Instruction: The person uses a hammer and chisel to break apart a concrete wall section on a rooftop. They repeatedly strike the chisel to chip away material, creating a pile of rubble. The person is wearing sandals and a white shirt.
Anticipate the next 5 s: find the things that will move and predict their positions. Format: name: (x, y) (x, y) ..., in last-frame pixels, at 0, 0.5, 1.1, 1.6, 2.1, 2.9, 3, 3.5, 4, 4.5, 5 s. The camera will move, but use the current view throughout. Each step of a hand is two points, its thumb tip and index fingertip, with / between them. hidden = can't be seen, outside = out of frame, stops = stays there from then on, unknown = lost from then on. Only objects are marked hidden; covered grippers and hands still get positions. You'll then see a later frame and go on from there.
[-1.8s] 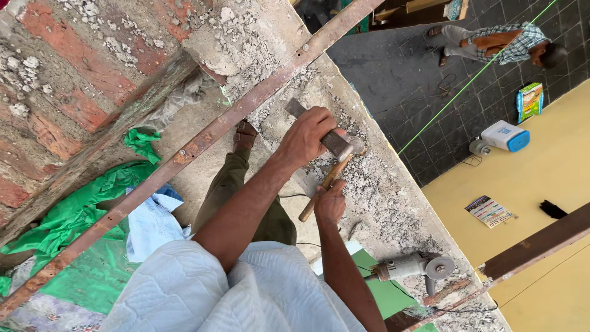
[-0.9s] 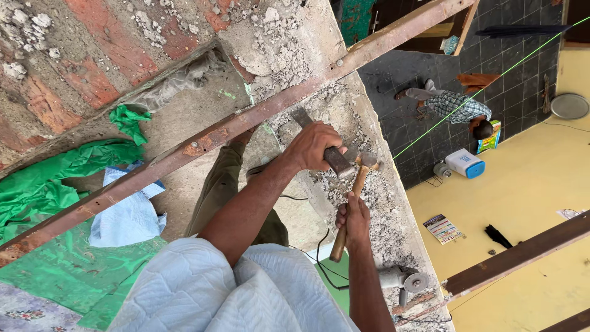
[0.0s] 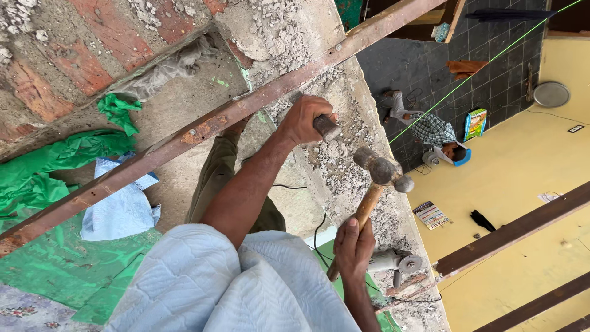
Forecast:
flat steel chisel: (314, 116) (317, 125) (318, 129) (312, 122) (312, 129) (323, 133) (321, 132) (322, 133) (319, 132) (323, 133) (332, 137)
wooden-handled ball-peen hammer: (367, 204) (360, 205) (365, 202) (351, 201) (351, 200) (401, 261) (367, 219) (372, 243) (372, 236) (381, 257) (401, 265)
left hand: (337, 126)/(329, 127) (340, 136)/(334, 133) (340, 143)/(333, 137) (332, 135)/(329, 128) (336, 141)/(328, 136) (337, 143)/(333, 139) (336, 140)/(331, 137) (338, 145)/(333, 141) (332, 142)/(326, 140) (338, 146)/(332, 144) (347, 147)/(342, 145)
right hand: (353, 219)/(344, 227) (345, 218)/(345, 223) (346, 221)/(346, 225) (336, 214)/(338, 220) (345, 221)/(355, 221) (412, 248)/(430, 245) (352, 222)/(377, 209) (347, 223)/(345, 228) (355, 226)/(350, 221) (352, 219)/(365, 215) (367, 230)/(376, 224)

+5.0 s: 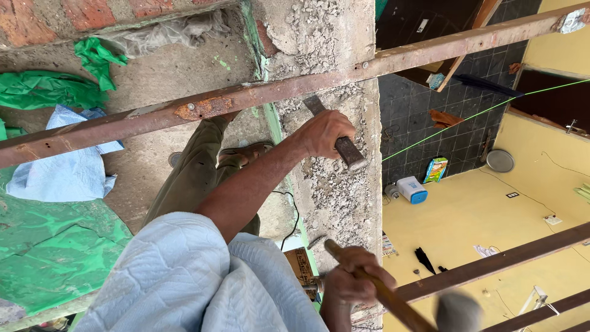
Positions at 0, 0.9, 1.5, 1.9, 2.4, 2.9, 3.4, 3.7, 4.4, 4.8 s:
flat steel chisel: (334, 132) (332, 139) (346, 134) (351, 145) (355, 152) (355, 148) (365, 142) (370, 143) (361, 142) (362, 129)
wooden-handled ball-peen hammer: (398, 306) (399, 309) (412, 306) (420, 328) outside (423, 315) (362, 271) (353, 257) (356, 260) (366, 248)
left hand: (348, 149)/(343, 144) (348, 151)/(341, 149) (358, 152)/(352, 150) (364, 158)/(360, 156) (367, 164)/(362, 162) (367, 163)/(360, 161) (382, 147)/(380, 141) (384, 152)/(384, 140) (375, 154)/(373, 149) (376, 142)/(374, 138)
right hand: (362, 252)/(372, 246) (425, 319)/(402, 317) (394, 285)/(377, 276) (429, 318)/(420, 312) (410, 302)/(403, 308) (413, 297)/(395, 282) (351, 279)/(336, 288) (343, 269)/(332, 281) (346, 270)/(335, 282) (356, 259)/(346, 267)

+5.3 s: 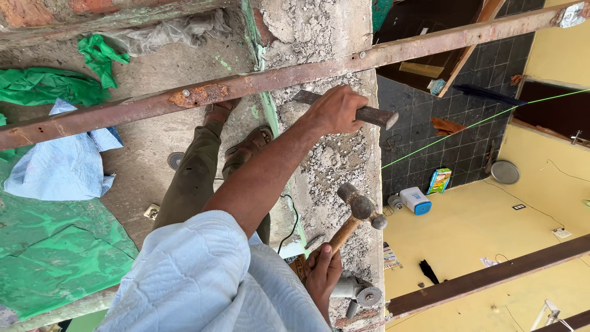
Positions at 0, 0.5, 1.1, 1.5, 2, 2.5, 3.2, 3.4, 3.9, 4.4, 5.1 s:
flat steel chisel: (346, 108) (333, 119) (334, 109) (332, 106) (333, 104) (330, 100) (324, 98) (323, 99) (324, 95) (324, 90) (321, 89)
wooden-handled ball-peen hammer: (343, 234) outside (527, 294) (556, 317) (545, 329) (528, 323) (370, 182) (484, 241) (486, 231) (458, 207) (469, 269)
left hand: (361, 118)/(359, 114) (345, 130)/(343, 125) (347, 118)/(344, 115) (347, 115)/(345, 113) (348, 113)/(347, 112) (344, 111)/(341, 110) (335, 110)/(331, 109) (338, 108)/(333, 108) (341, 105)/(336, 104) (339, 100)/(336, 99) (336, 100)/(333, 99)
right hand: (330, 248)/(318, 254) outside/(499, 304) (482, 271)/(449, 248) (561, 323)/(516, 278) (537, 319)/(493, 278) (530, 319)/(480, 274) (364, 204)/(344, 215) (455, 262)/(425, 253) (454, 252)/(421, 244) (433, 226)/(403, 224) (463, 252)/(431, 226)

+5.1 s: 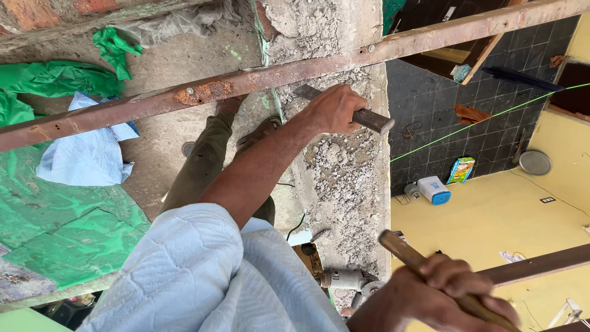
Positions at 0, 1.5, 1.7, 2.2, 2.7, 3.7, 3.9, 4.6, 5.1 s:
flat steel chisel: (344, 108) (335, 102) (336, 103) (306, 138) (304, 145) (294, 129) (299, 127) (307, 121) (308, 118)
wooden-handled ball-peen hammer: (478, 308) (453, 243) (394, 205) (368, 235) (338, 225) (320, 216) (358, 294) (334, 277) (349, 278)
left hand: (359, 119)/(355, 118) (358, 112)/(352, 111) (355, 116)/(351, 115) (330, 156)/(324, 153) (323, 161)/(316, 160) (310, 145)/(309, 144) (315, 142)/(312, 141) (325, 133)/(318, 131) (324, 129)/(319, 129)
right hand: (473, 292)/(445, 263) (428, 264)/(405, 250) (377, 217)/(363, 227) (356, 245)/(341, 253) (329, 238)/(317, 248) (306, 229)/(294, 237) (348, 269)/(337, 272) (322, 248)/(326, 252) (353, 295)/(345, 272)

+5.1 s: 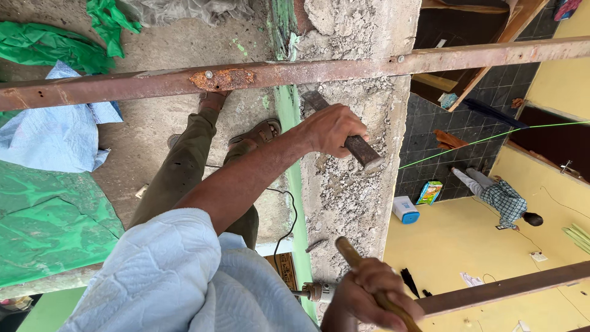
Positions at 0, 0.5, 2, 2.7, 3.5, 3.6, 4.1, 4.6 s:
flat steel chisel: (342, 130) (339, 126) (347, 88) (238, 184) (566, 302) (470, 251) (406, 128) (411, 110)
wooden-handled ball-peen hammer: (396, 309) (410, 306) (336, 233) (336, 240) (324, 238) (322, 234) (314, 210) (308, 202)
left hand: (358, 143)/(353, 142) (354, 140)/(349, 140) (372, 88)/(348, 102) (278, 181)/(263, 181) (573, 316)/(530, 309) (489, 268)/(461, 255) (414, 153)/(404, 144) (431, 134)/(406, 125)
right hand: (406, 330)/(389, 302) (385, 294)/(376, 272) (328, 239)/(321, 240) (332, 239)/(324, 244) (322, 236)/(314, 240) (319, 231)/(308, 235) (308, 202)/(298, 213) (302, 192)/(293, 201)

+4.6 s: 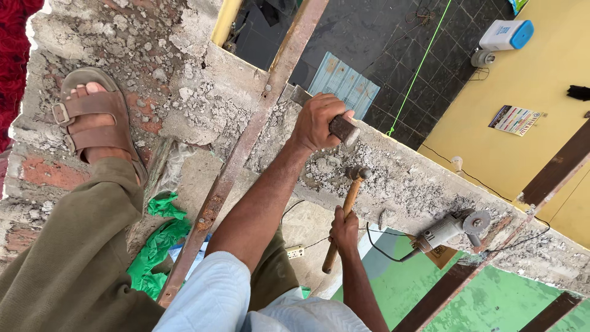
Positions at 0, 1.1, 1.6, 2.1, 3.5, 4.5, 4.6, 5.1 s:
flat steel chisel: (324, 114) (327, 101) (322, 101) (326, 95) (319, 120) (307, 131) (305, 144) (314, 106)
wooden-handled ball-peen hammer: (348, 206) (373, 194) (392, 186) (497, 292) (369, 214) (340, 225) stops
left hand: (352, 116)/(335, 122) (357, 95)/(338, 105) (353, 91)/(333, 102) (354, 88)/(335, 99) (351, 113)/(342, 123) (340, 137)/(329, 135) (336, 156)/(325, 152) (347, 104)/(327, 112)
right hand: (337, 204)/(338, 215) (365, 208)/(358, 213) (380, 203)/(368, 217) (544, 322)/(527, 316) (360, 226)/(353, 239) (332, 242)/(331, 254) stops

